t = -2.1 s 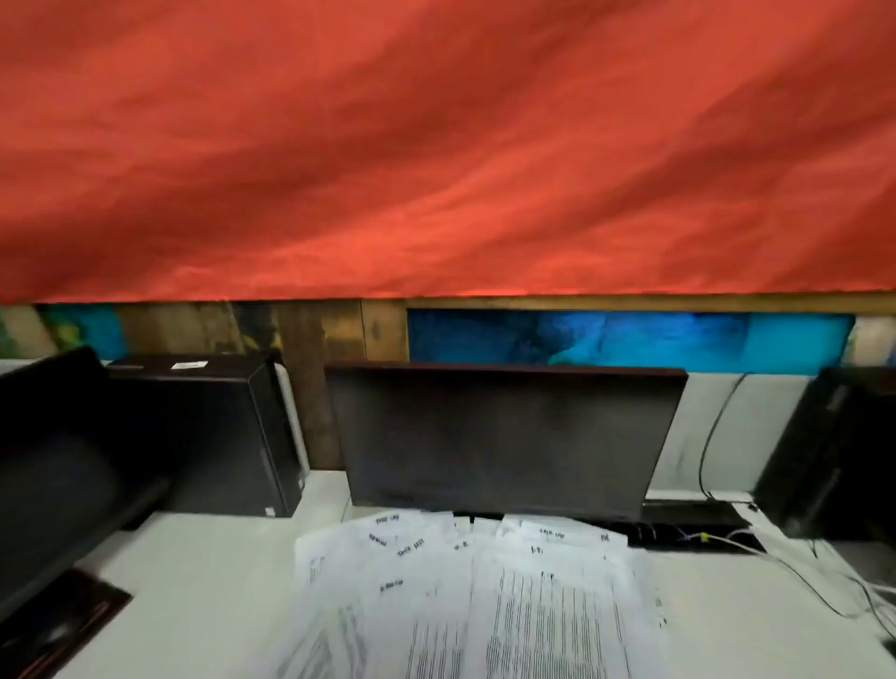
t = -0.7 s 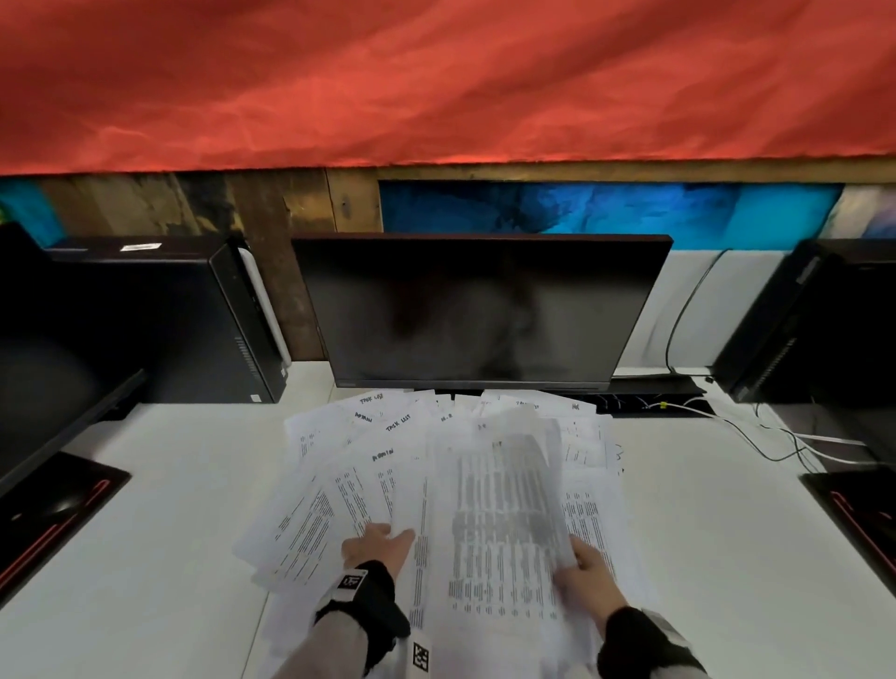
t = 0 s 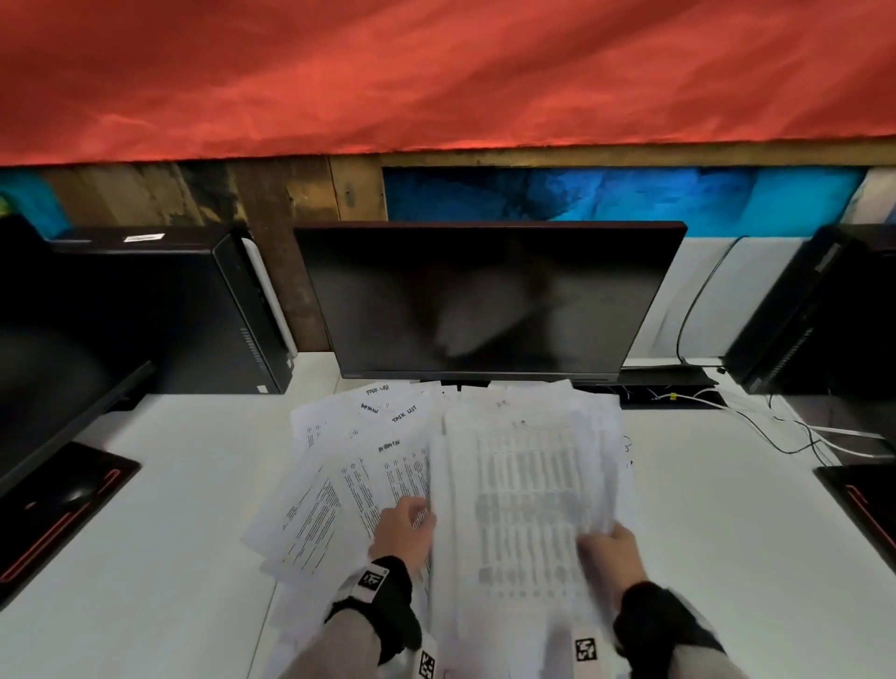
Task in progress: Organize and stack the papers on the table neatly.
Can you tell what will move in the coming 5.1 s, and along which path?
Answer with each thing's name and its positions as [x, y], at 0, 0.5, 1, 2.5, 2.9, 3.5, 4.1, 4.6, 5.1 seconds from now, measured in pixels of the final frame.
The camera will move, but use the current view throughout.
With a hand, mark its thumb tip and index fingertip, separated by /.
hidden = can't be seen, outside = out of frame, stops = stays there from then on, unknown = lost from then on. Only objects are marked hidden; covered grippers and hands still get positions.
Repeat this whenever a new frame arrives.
stack of printed papers headed I.T.: [518, 511] [574, 547] [558, 527] [501, 435] [526, 429] [503, 447] [497, 466] [518, 469] [544, 428]
left hand: [434, 514]/[430, 505] [490, 526]/[457, 509] [476, 510]/[467, 469] [440, 409]/[432, 390] [495, 373]/[507, 370] [424, 421]/[391, 400] [404, 390]/[404, 405] [513, 426]/[488, 419] [476, 391]/[491, 381]
right hand: [577, 544]/[573, 533] [638, 583]/[643, 565] [593, 552]/[635, 514] [534, 423]/[544, 409] [539, 393]/[533, 375] [553, 460]/[557, 438] [571, 456]/[578, 412] [582, 465]/[562, 434] [580, 478]/[604, 452]

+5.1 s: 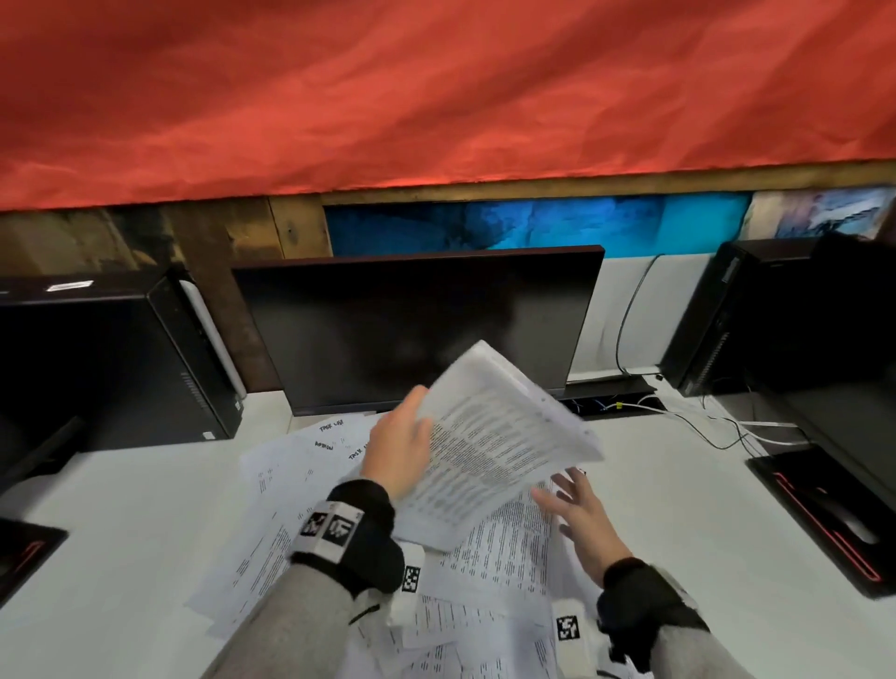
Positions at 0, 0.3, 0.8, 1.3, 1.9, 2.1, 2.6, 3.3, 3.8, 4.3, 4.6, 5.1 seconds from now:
stack of printed papers headed I.T.: [483, 445] [463, 444] [452, 468] [451, 472] [451, 479] [415, 498] [193, 626] [149, 646] stops
stack of printed papers headed Admin: [504, 549] [504, 549] [504, 549] [504, 549] [504, 549] [504, 549] [504, 549] [466, 519] [465, 526] [413, 550] [392, 551] [481, 561]
left hand: [424, 416]/[438, 405] [404, 446]/[397, 431] [400, 483]/[391, 464] [402, 490]/[392, 471] [392, 506]/[376, 485] [351, 530]/[336, 501] outside/[106, 671] [329, 562]/[292, 568] [382, 527]/[324, 535] [377, 572]/[328, 548] [332, 571]/[319, 540] [434, 554]/[409, 521]
right hand: [531, 492]/[553, 464] [499, 466]/[501, 446] [513, 459]/[506, 396] [526, 467]/[497, 399] [507, 466]/[499, 445] [478, 468]/[491, 450] [428, 571]/[441, 540] [528, 561]/[568, 539] [539, 584]/[562, 550] [485, 570]/[483, 521] [553, 554]/[578, 533] [529, 563]/[552, 558]

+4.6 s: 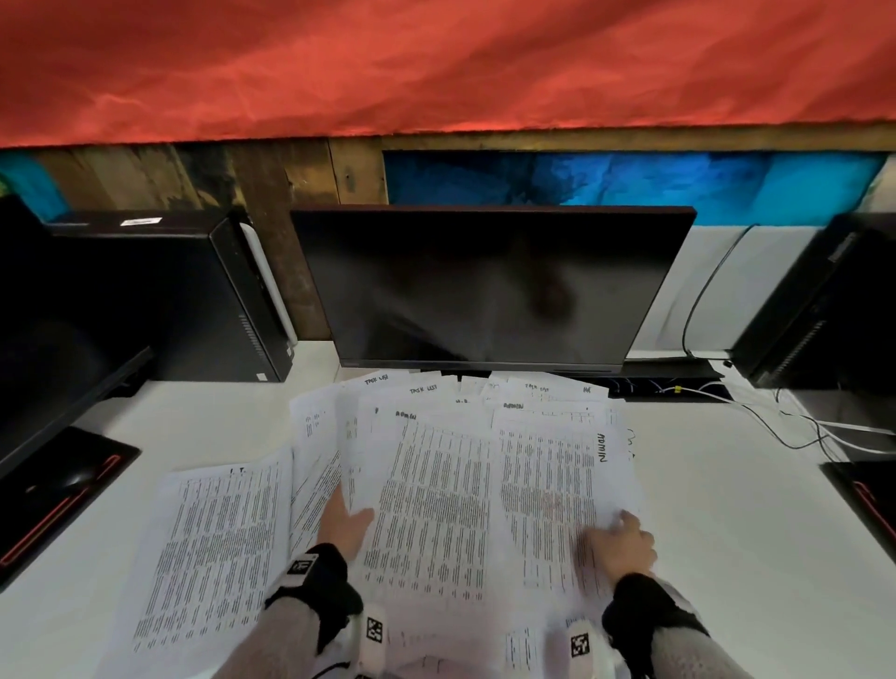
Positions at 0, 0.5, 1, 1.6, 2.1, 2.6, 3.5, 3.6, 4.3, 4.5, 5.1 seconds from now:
stack of printed papers headed Admin: [434, 511] [524, 533] [491, 525] [438, 544] [463, 462] [455, 432] [436, 440] [432, 434] [470, 437] [481, 431] [472, 460]
left hand: [371, 517]/[359, 487] [471, 516]/[447, 481] [423, 484]/[407, 450] [385, 520]/[359, 484] [401, 425]/[371, 397] [413, 435]/[392, 412] [400, 419]/[374, 394] [393, 415]/[362, 388] [450, 381]/[458, 376] [445, 379]/[443, 358] [412, 426]/[387, 401]
right hand: [592, 532]/[620, 515] [565, 538]/[589, 536] [561, 531]/[571, 524] [491, 555]/[503, 542] [517, 464]/[510, 443] [513, 436]/[525, 410] [492, 416]/[493, 395] [501, 415]/[502, 401] [521, 399]/[523, 374] [539, 405]/[536, 392] [544, 448]/[561, 422]

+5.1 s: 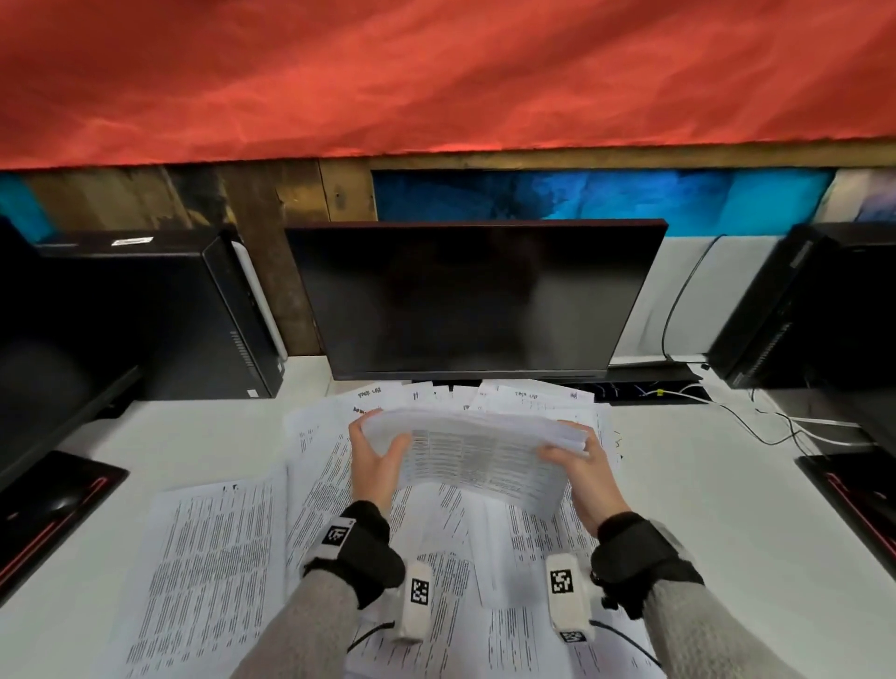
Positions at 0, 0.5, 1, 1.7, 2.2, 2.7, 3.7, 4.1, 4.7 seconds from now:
stack of printed papers headed Admin: [473, 455] [468, 449] [487, 458] [501, 423] [484, 426] [481, 430] [234, 569] [222, 580] [200, 583]
left hand: [409, 433]/[383, 410] [393, 387]/[392, 398] [452, 399]/[435, 405] [443, 390]/[445, 370] [429, 426]/[415, 408] [425, 437]/[417, 417] [144, 597]/[150, 578] [159, 568]/[126, 545] [291, 519]/[291, 503]
right hand: [537, 450]/[551, 425] [550, 439]/[541, 397] [564, 439]/[552, 425] [544, 430]/[540, 411] [546, 406]/[562, 368] [549, 431]/[525, 370] [463, 530]/[469, 507] [459, 526]/[461, 523] [392, 570]/[396, 565]

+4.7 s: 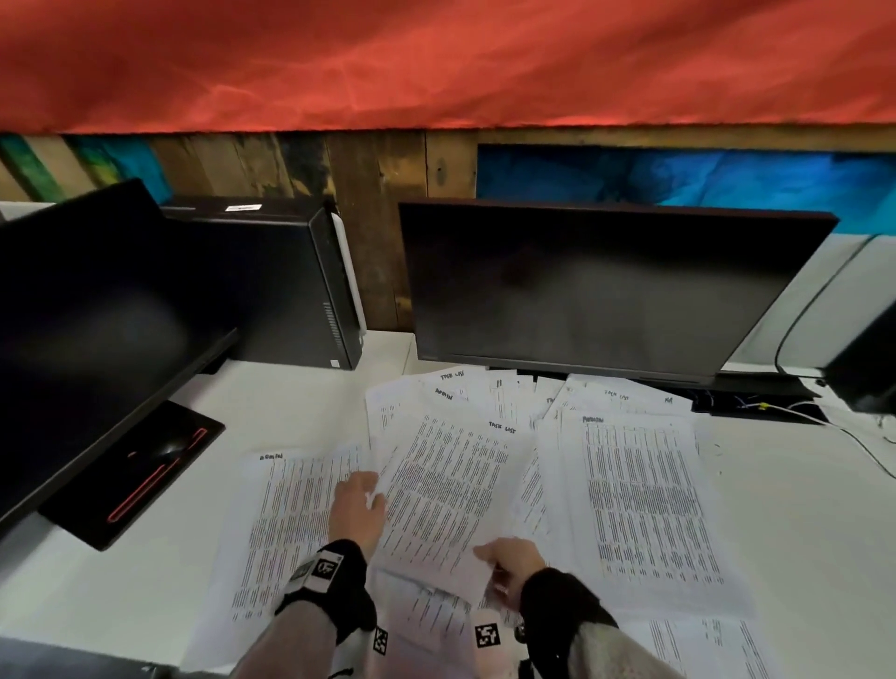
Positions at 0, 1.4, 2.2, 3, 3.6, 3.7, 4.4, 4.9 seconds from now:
uneven bunch of printed papers: [448, 497] [587, 524] [553, 520] [574, 553] [622, 540] [616, 540] [608, 549] [587, 553]
left hand: [378, 493]/[377, 477] [539, 511]/[547, 481] [449, 504]/[397, 518] [500, 508]/[462, 501] [478, 529]/[430, 503] [484, 541]/[429, 508] [498, 475]/[475, 478] [526, 487]/[477, 479]
right hand: [475, 557]/[481, 554] [701, 558]/[706, 543] [680, 561]/[662, 527] [635, 528]/[638, 522] [699, 566]/[681, 536] [694, 567]/[678, 537] [678, 537]/[708, 522] [652, 535]/[675, 523]

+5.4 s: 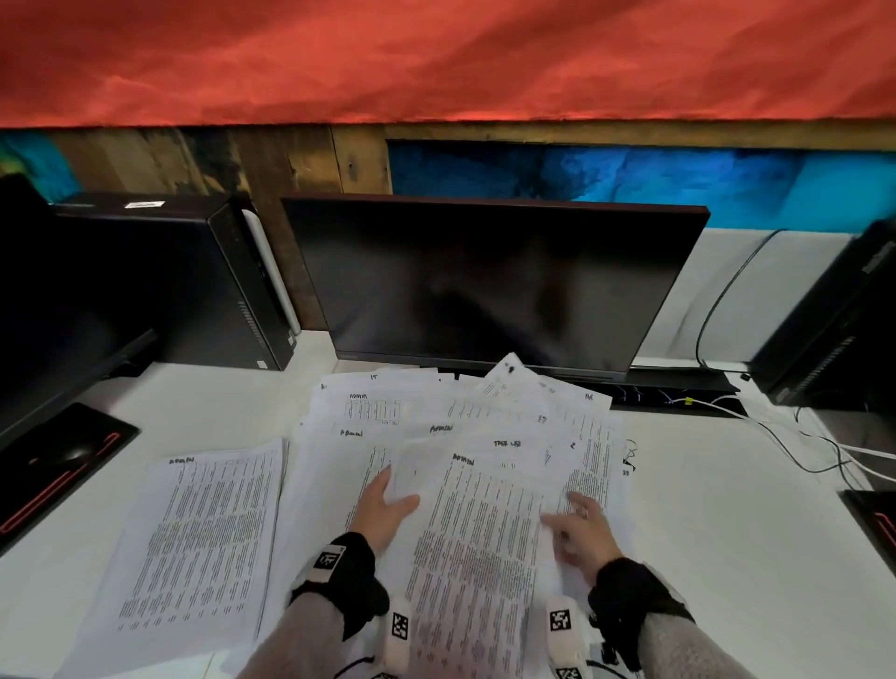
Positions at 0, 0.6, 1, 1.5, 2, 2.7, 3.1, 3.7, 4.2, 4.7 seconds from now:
uneven bunch of printed papers: [476, 532] [458, 477] [458, 391] [450, 407] [456, 401] [454, 407] [453, 408] [448, 402] [432, 410] [438, 411]
left hand: [419, 497]/[400, 465] [395, 444]/[390, 419] [400, 404]/[383, 385] [394, 420]/[390, 401] [398, 411]/[393, 388] [408, 412]/[364, 387] [393, 393]/[368, 375] [387, 400]/[361, 381] [386, 401]/[363, 391] [382, 402]/[380, 388]
right hand: [543, 523]/[557, 501] [512, 467]/[506, 443] [502, 411]/[504, 389] [495, 420]/[497, 399] [511, 395]/[510, 378] [501, 411]/[506, 382] [501, 388]/[500, 366] [502, 383]/[502, 362] [490, 375]/[496, 321] [503, 371]/[491, 334]

